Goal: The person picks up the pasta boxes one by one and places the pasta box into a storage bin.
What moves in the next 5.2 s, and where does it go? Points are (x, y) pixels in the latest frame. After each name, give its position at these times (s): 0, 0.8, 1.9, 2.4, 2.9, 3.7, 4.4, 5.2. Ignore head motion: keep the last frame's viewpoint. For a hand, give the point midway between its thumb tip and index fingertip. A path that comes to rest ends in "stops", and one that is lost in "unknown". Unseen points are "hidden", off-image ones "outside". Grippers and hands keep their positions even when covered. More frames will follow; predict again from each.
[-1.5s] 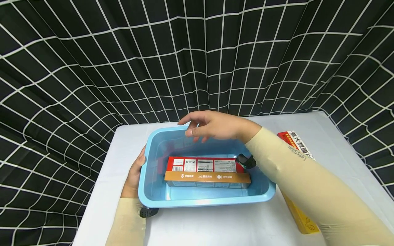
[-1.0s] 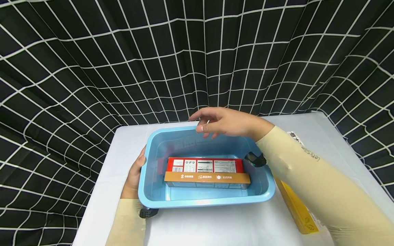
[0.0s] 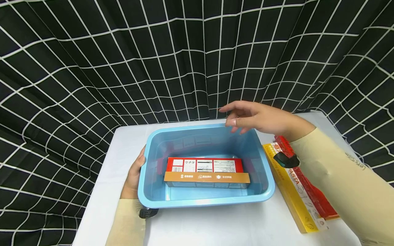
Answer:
red and white tomato sauce pasta box: (308, 183) (308, 183) (308, 183) (308, 183) (308, 183) (308, 183) (308, 183) (310, 171)
right hand: (229, 118) (251, 121) (286, 128) (299, 131) (308, 136) (310, 147) (311, 153) (312, 155)

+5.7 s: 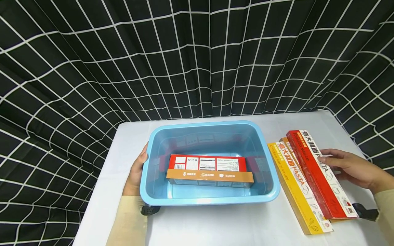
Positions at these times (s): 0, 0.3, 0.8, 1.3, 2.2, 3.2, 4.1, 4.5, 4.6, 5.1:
red and white tomato sauce pasta box: (321, 174) (322, 173) (321, 170) (317, 165) (308, 160) (300, 152) (288, 136) (280, 135) (278, 134) (267, 132)
right hand: (322, 158) (321, 157) (320, 152) (320, 146) (308, 141) (301, 134) (291, 119) (283, 118) (281, 117) (269, 116)

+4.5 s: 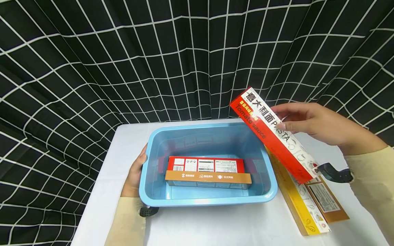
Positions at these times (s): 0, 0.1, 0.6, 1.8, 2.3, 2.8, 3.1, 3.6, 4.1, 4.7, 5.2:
red and white tomato sauce pasta box: (276, 136) (275, 135) (264, 133) (234, 129) (218, 129) (209, 136) (205, 141) (202, 147) (201, 151) (201, 161) (199, 164)
orange-brown pasta box: (208, 178) (208, 178) (208, 178) (208, 178) (208, 178) (208, 178) (208, 178) (208, 178) (208, 178) (208, 185) (206, 186)
right hand: (279, 120) (278, 119) (266, 117) (235, 114) (218, 116) (206, 125) (202, 131) (199, 140) (197, 146) (196, 155) (196, 157)

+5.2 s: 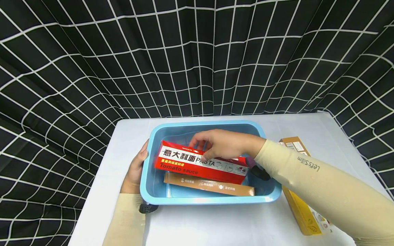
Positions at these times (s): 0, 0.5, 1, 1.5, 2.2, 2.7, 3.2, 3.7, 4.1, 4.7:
red and white tomato sauce pasta box: (202, 163) (204, 161) (207, 165) (208, 170) (207, 173) (207, 174) (209, 168) stops
right hand: (199, 156) (200, 155) (201, 157) (200, 165) (200, 168) (200, 167) (200, 164) (198, 163) (196, 158) (195, 150)

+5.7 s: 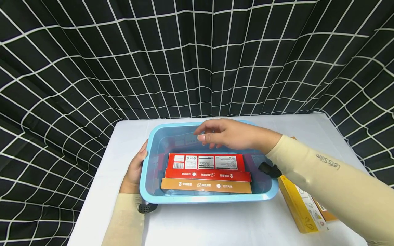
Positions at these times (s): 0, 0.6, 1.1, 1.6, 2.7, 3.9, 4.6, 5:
right hand: (201, 138) (212, 132) (223, 130) (239, 126) (281, 125) (300, 133) (308, 139) (312, 143)

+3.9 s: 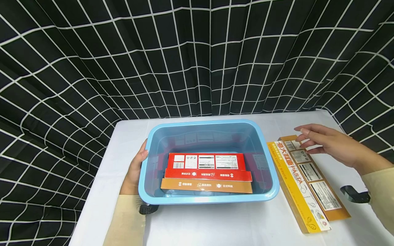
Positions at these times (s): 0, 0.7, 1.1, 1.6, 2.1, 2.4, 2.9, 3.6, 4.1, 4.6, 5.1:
right hand: (302, 131) (310, 138) (314, 142) (310, 148) (313, 150) (314, 151) (313, 151) (311, 156) (312, 156) (313, 151) (311, 147)

